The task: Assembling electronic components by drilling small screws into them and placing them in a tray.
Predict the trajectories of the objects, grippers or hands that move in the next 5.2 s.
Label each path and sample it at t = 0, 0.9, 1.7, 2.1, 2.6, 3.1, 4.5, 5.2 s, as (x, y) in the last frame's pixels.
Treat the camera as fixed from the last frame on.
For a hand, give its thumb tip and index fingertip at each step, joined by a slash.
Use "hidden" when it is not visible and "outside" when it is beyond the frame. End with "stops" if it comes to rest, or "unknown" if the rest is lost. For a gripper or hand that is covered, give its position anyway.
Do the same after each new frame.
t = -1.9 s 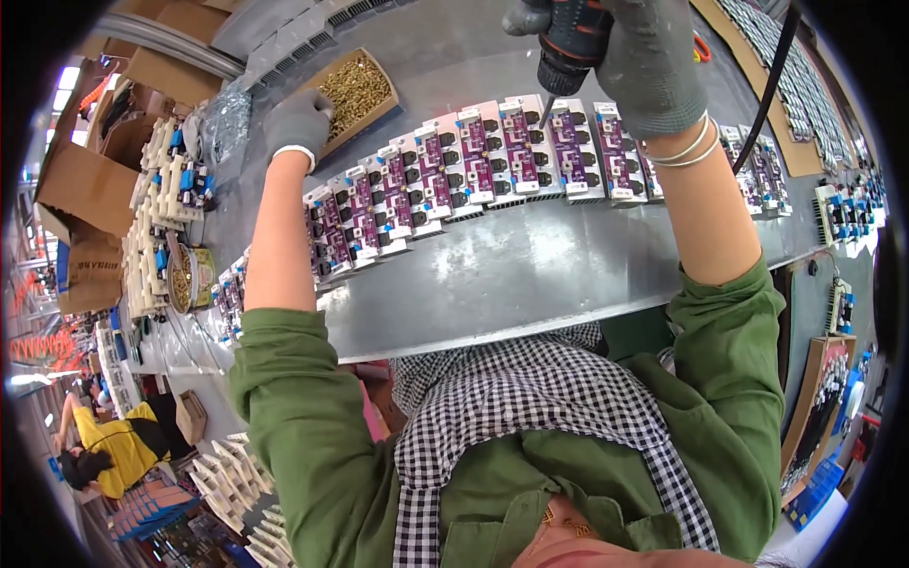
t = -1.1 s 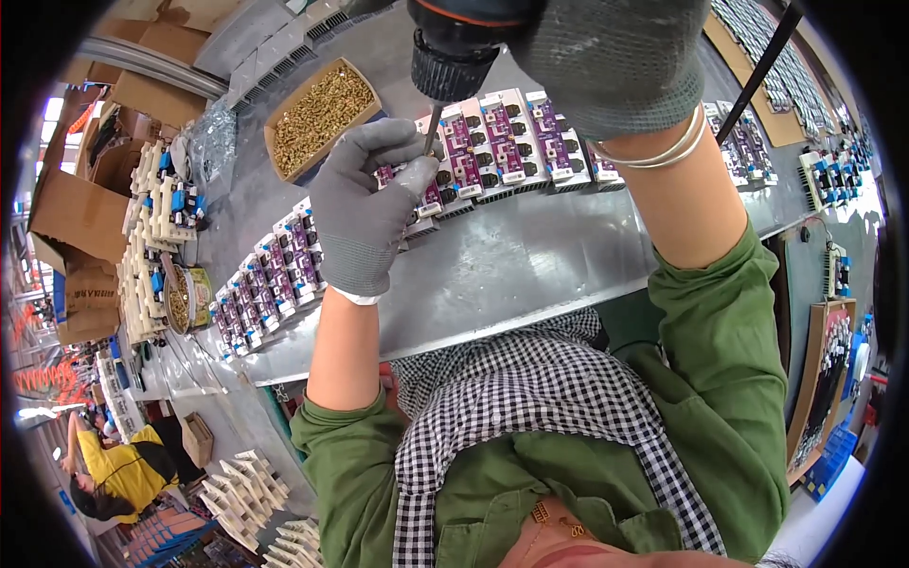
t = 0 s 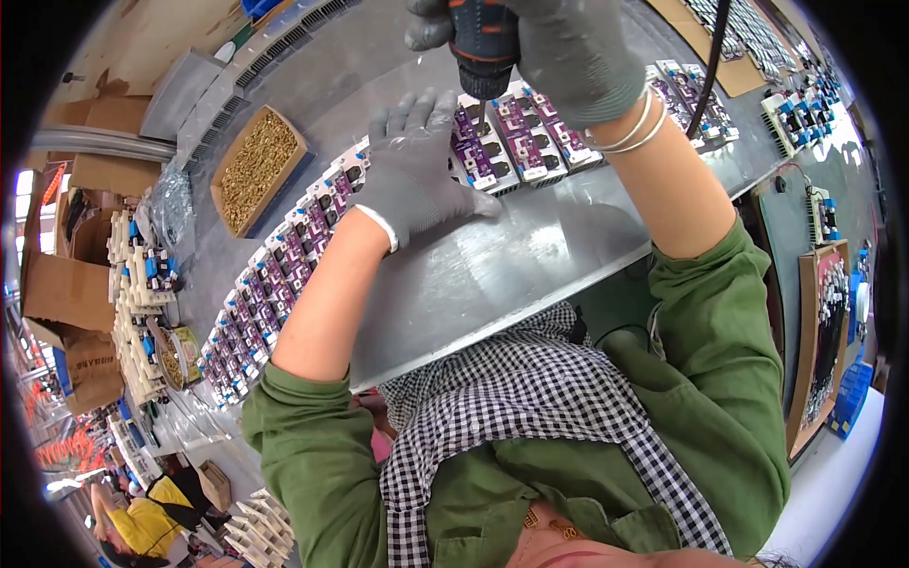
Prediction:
orange and black corded drill: (484, 35) (464, 62) (465, 32) (450, 42) (402, 61) (220, 155) (548, 28) (545, 46)
small brass screw: hidden hidden hidden hidden hidden (322, 209) (544, 124) hidden
left hand: (491, 202)/(445, 92) (487, 208)/(440, 105) (283, 163)/(269, 149) (251, 174)/(247, 170) (244, 159)/(226, 147) (266, 205)/(295, 151) (533, 194)/(483, 74) (528, 192)/(497, 116)

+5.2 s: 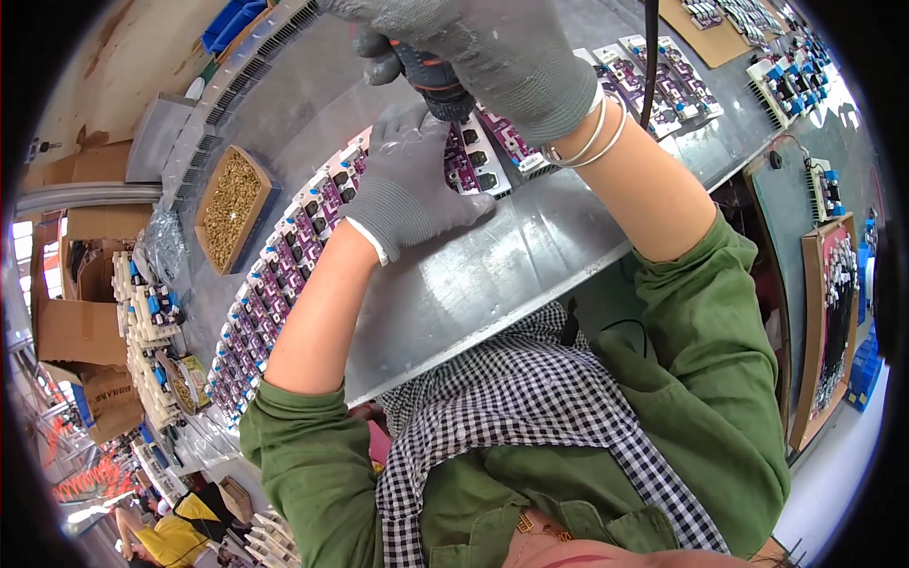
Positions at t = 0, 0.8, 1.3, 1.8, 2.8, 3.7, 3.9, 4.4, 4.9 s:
orange and black corded drill: (429, 68) (422, 82) (415, 22) outside (230, 236) (510, 34) (506, 36) (507, 40) (513, 25)
small brass screw: hidden hidden hidden hidden (344, 222) (532, 119) (529, 124) hidden hidden
left hand: (488, 203)/(451, 126) (488, 208)/(446, 138) (235, 203)/(221, 196) (241, 191)/(224, 169) (312, 206)/(327, 161) (519, 187)/(481, 85) (528, 188)/(484, 85) (532, 177)/(489, 88) (369, 87)/(337, 46)
right hand: outside (305, 15)/outside outside outside unknown

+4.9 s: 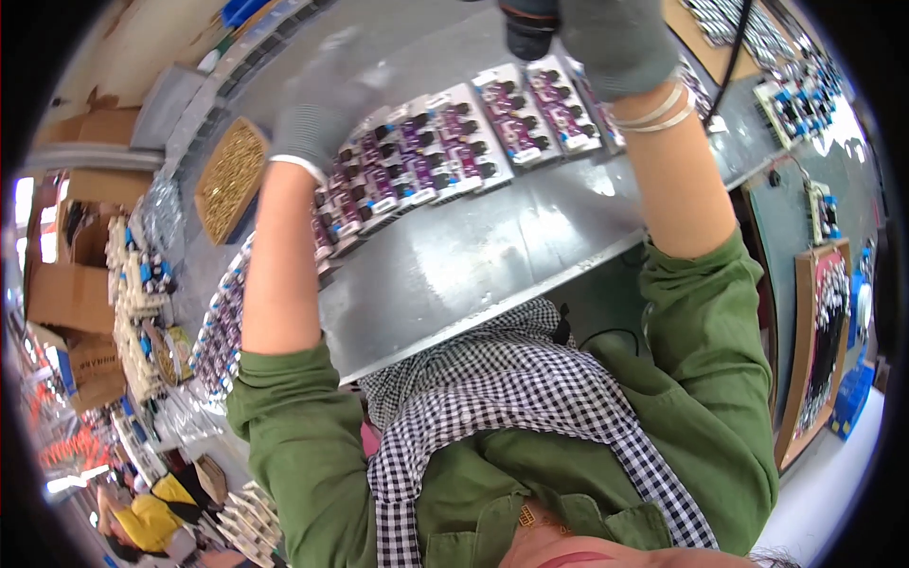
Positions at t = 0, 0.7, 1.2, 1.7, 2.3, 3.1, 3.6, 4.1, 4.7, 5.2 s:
orange and black corded drill: (531, 17) (333, 69) (206, 197) (443, 34) (610, 3) (570, 13) (504, 13) (306, 77) (224, 153) (394, 29)
small brass screw: hidden hidden (340, 211) (421, 158) (603, 77) hidden hidden hidden hidden hidden
small brass screw: hidden hidden hidden hidden hidden hidden hidden hidden (320, 201) (399, 154)
left hand: (379, 73)/(352, 30) (279, 173)/(272, 162) (331, 219)/(311, 191) (478, 179)/(419, 74) (572, 161)/(530, 61) (558, 161)/(523, 65) (228, 194)/(220, 192) (300, 174)/(274, 133) (293, 188)/(311, 144) (383, 130)/(376, 86)

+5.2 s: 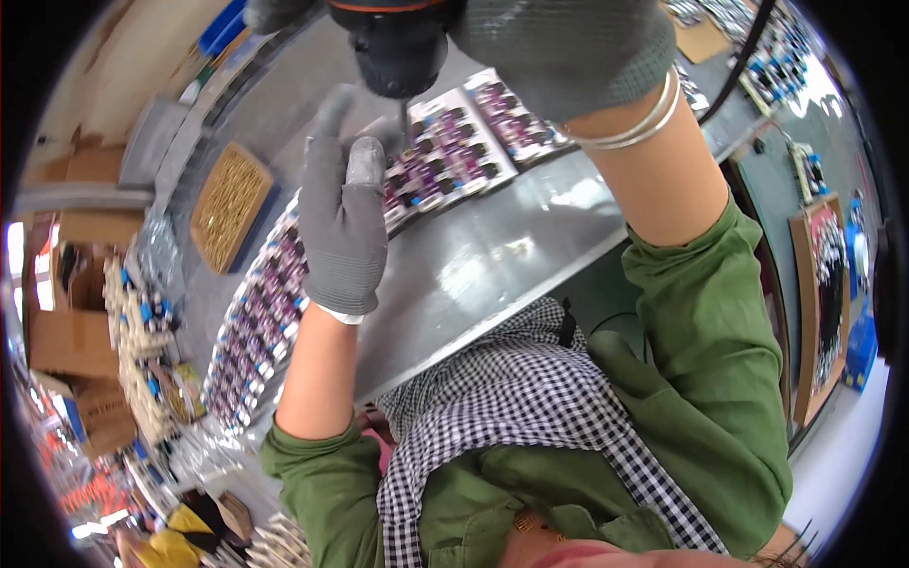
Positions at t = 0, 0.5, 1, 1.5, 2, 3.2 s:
orange and black corded drill: (396, 28) outside (647, 1) (640, 13) outside outside
small brass screw: (408, 145) (625, 70) (641, 60) hidden hidden hidden
left hand: (379, 139)/(367, 99) (609, 159)/(564, 43) (590, 154)/(553, 52) (594, 152)/(549, 61) (543, 105)/(476, 15) (230, 227)/(206, 205)

